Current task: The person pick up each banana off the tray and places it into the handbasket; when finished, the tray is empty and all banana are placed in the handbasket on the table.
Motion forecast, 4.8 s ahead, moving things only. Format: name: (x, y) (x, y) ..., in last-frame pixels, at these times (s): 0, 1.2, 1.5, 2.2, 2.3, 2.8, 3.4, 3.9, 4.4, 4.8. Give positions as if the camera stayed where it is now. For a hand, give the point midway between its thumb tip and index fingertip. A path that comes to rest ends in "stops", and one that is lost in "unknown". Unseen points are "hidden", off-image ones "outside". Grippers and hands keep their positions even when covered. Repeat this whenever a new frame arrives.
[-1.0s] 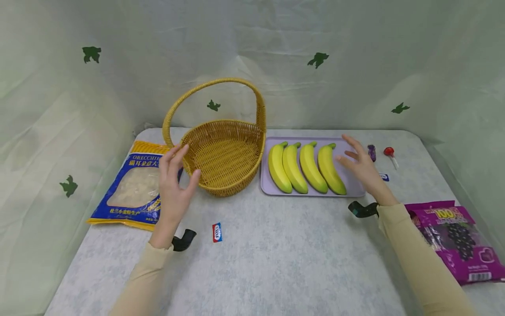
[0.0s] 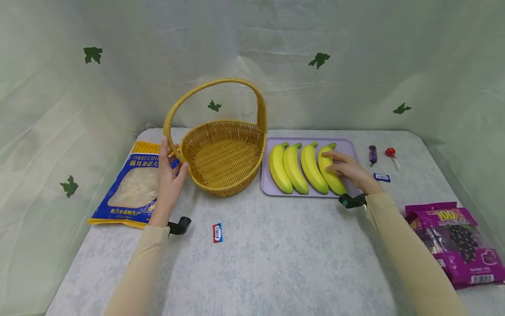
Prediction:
yellow banana: (328, 171) (302, 166) (277, 165) (232, 156) (227, 155) (208, 161) (203, 170) stops
right hand: (317, 161) (290, 155) (264, 155) (218, 147) (213, 146) (196, 152) (195, 165) (198, 161) (230, 139) (274, 138)

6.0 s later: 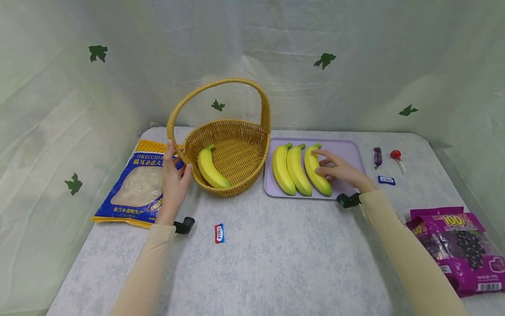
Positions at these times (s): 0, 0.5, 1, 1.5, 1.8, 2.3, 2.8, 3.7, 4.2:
yellow banana: (314, 171) (314, 170) (303, 166) (264, 164) (244, 157) (226, 154) (222, 164) stops
right hand: (307, 160) (302, 159) (292, 153) (252, 154) (233, 147) (214, 147) (210, 157) (217, 152) (247, 141)

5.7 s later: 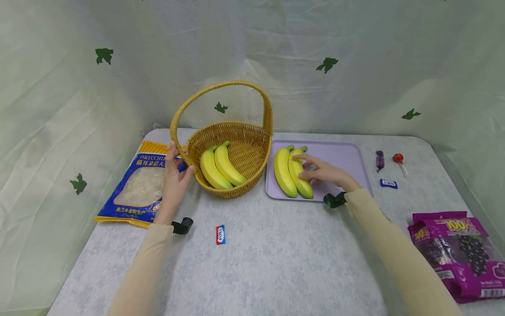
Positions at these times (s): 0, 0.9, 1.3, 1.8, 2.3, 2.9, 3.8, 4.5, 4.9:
yellow banana: (297, 173) (290, 168) (270, 165) (246, 157) (239, 151) (235, 155) stops
right hand: (289, 166) (280, 161) (258, 160) (235, 150) (228, 144) (223, 153) (227, 152) (265, 143) (280, 151)

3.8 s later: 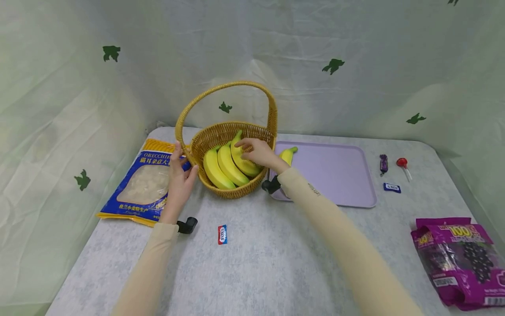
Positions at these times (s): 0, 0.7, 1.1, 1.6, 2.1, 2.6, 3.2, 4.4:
yellow banana: (286, 161) (286, 161) (286, 161) (286, 161) (285, 174) (286, 166) (267, 162) (252, 143)
right hand: (231, 151) (269, 144) (284, 152) (280, 164) (274, 166) (275, 155) (253, 154) (237, 142)

